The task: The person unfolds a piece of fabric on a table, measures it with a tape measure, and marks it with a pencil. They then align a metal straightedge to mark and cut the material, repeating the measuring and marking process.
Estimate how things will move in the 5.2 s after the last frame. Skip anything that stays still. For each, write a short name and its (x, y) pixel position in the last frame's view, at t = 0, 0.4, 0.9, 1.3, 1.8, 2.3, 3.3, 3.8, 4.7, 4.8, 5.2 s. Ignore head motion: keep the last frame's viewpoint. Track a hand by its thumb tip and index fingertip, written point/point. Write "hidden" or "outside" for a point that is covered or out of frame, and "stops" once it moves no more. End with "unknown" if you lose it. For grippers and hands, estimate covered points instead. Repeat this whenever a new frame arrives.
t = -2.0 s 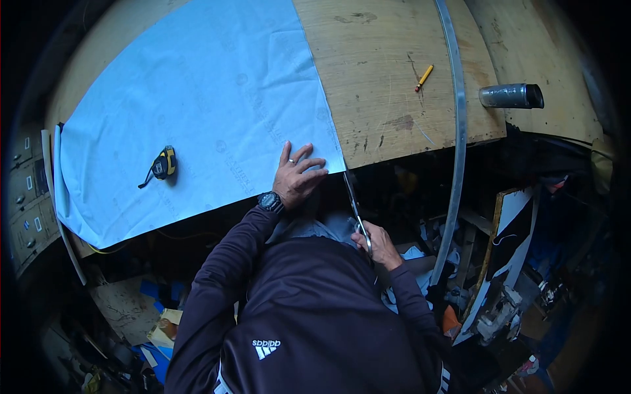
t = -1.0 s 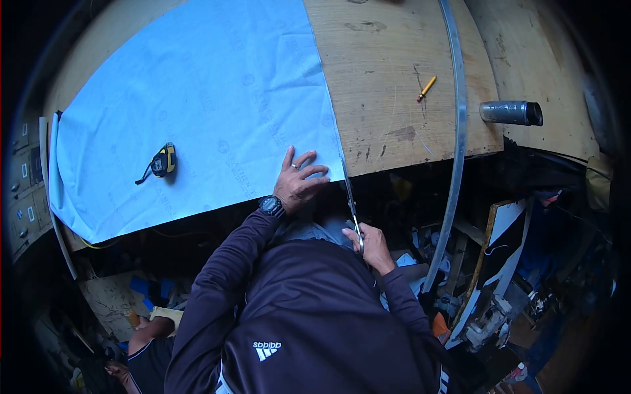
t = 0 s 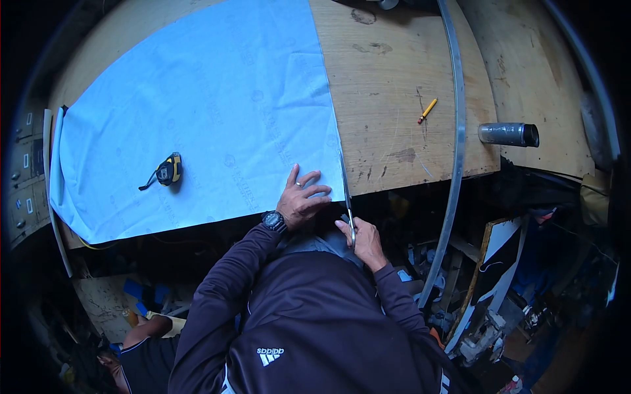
metal scissors: (348, 200) (346, 189) (344, 176) (342, 167) (340, 152) (337, 136) (336, 124) (334, 109) (328, 88) (329, 85) (325, 72)
left hand: (321, 205)/(329, 200) (321, 205)/(328, 200) (321, 205)/(328, 200) (320, 206)/(328, 200) (320, 206)/(327, 201) (320, 206)/(327, 201) (303, 102)/(297, 79) stops
right hand: (337, 222)/(352, 235) (334, 208)/(348, 221) (332, 194)/(347, 206) (330, 184)/(342, 199) (328, 167)/(343, 186) (323, 148)/(339, 171) (320, 132)/(337, 153) (319, 119)/(338, 139) (314, 94)/(333, 114) (314, 91)/(333, 110) (311, 76)/(328, 100)

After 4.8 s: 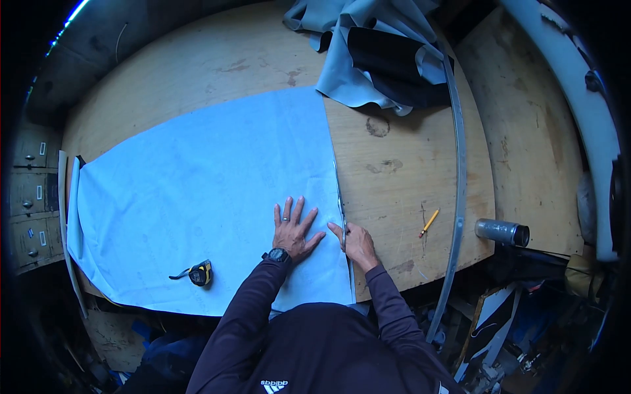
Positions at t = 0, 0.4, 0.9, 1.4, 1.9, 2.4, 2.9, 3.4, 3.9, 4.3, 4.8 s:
metal scissors: (343, 217) (340, 204) (339, 189) (336, 177) (334, 167) (333, 156) (332, 146) (333, 143) (357, 266) (434, 312) (455, 260)
thin fabric strip: hidden (350, 263) (350, 263) (350, 263) (350, 263) (350, 263) (350, 263) (350, 263) (350, 263) (370, 276) (354, 336)
right hand: (330, 226)/(346, 238) (328, 214)/(342, 230) (324, 198)/(342, 215) (323, 186)/(339, 203) (322, 176)/(337, 193) (320, 164)/(335, 181) (319, 156)/(334, 174) (319, 152)/(332, 170) (354, 264)/(351, 279) (408, 306)/(405, 313) (437, 251)/(447, 244)

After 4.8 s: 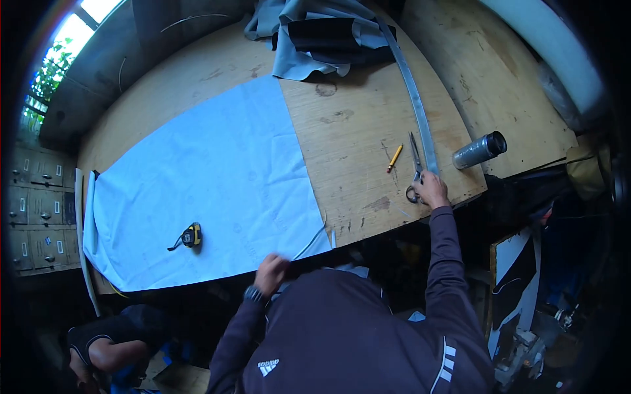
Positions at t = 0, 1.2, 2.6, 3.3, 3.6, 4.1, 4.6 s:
yellow and black tape measure: (191, 235) (195, 237) (313, 283) (288, 274) (227, 293) (198, 264) (201, 267)
yellow pencil: (394, 158) (354, 273) (275, 125) (305, 168) (323, 180) (304, 290) (296, 285)
left hand: (286, 265)/(287, 262) (204, 238)/(198, 233) (306, 273)/(307, 273) (285, 265)/(284, 264) (231, 286)/(230, 285) (205, 263)/(204, 263) (206, 265)/(206, 265)
right hand: (410, 182)/(420, 175) (341, 277)/(340, 279) (274, 140)/(279, 142) (293, 180)/(301, 186) (315, 188)/(320, 197) (299, 285)/(296, 297) (287, 281)/(286, 286)

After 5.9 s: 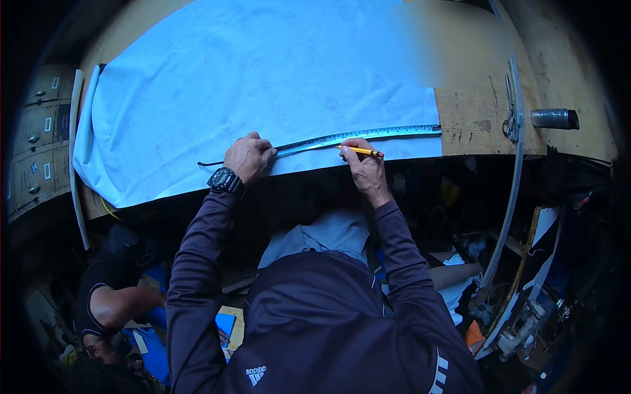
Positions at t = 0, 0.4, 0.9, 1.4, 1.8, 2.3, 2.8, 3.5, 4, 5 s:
yellow and black tape measure: (261, 154) (261, 154) (261, 155) (261, 154) (261, 153) (261, 153) (261, 152) (228, 94) (243, 12) outside
yellow pencil: (361, 151) (362, 150) (352, 151) (346, 151) (346, 151) (347, 149) (344, 150) (405, 137) (419, 89) (369, 7)
left hand: (273, 150)/(268, 151) (273, 150)/(267, 152) (273, 150)/(268, 151) (273, 151)/(267, 151) (273, 151)/(267, 152) (273, 150)/(267, 150) (273, 150)/(268, 151) (241, 90)/(237, 94) (255, 9)/(249, 15) outside
right hand: (345, 148)/(343, 147) (345, 147)/(344, 148) (336, 147)/(335, 149) (332, 149)/(331, 149) (330, 148)/(330, 147) (330, 147)/(331, 150) (329, 148)/(331, 149) (398, 129)/(398, 121) (414, 84)/(426, 71) (360, 3)/(359, 0)

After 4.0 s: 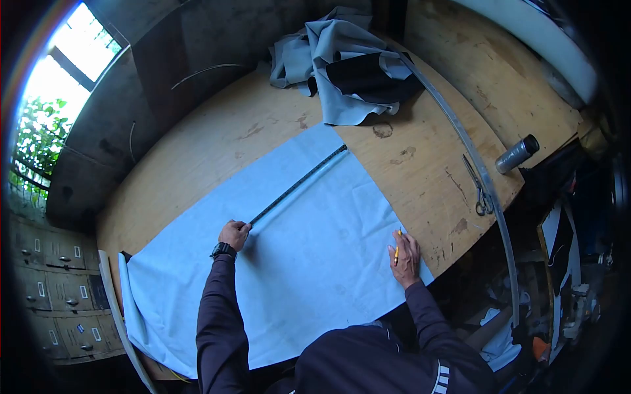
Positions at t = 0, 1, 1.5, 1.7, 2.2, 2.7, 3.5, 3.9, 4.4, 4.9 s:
yellow and black tape measure: (241, 230) (234, 209) (234, 208) (235, 208) (235, 208) (235, 208) (235, 208) (228, 205) (228, 209) (258, 331)
yellow pencil: (396, 252) (333, 202) (284, 183) (284, 186) (283, 187) (282, 187) (281, 188) (280, 187) (285, 184) (386, 205)
left hand: (249, 226)/(246, 229) (242, 204)/(240, 207) (240, 203)/(238, 206) (240, 203)/(239, 206) (240, 203)/(239, 206) (241, 203)/(239, 206) (240, 203)/(238, 206) (232, 197)/(232, 202) (233, 203)/(233, 207) (256, 320)/(257, 323)
right hand: (391, 248)/(396, 233) (325, 201)/(324, 197) (275, 186)/(275, 186) (275, 189)/(276, 189) (275, 189)/(275, 188) (274, 189)/(274, 188) (274, 189)/(274, 189) (272, 187)/(273, 187) (281, 184)/(280, 185) (384, 207)/(390, 198)

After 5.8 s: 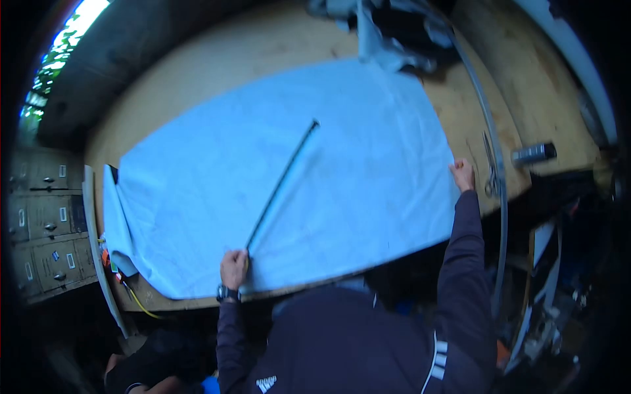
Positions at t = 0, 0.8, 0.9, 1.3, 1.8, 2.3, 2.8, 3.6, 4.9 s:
yellow and black tape measure: (242, 261) (249, 279) (252, 278) (249, 276) (251, 278) (250, 277) (250, 277) (250, 276) hidden
yellow pencil: (458, 165) (460, 245) (438, 262) (363, 313) (347, 314) (354, 309) (315, 280) stops
left hand: (244, 252)/(242, 255) (260, 275)/(256, 275) stops
right hand: (450, 167)/(455, 165) (457, 237)/(462, 234) (436, 253)/(439, 248) (359, 307)/(363, 302) (341, 310)/(344, 302) (348, 305)/(347, 300) (303, 276)/(304, 272) stops

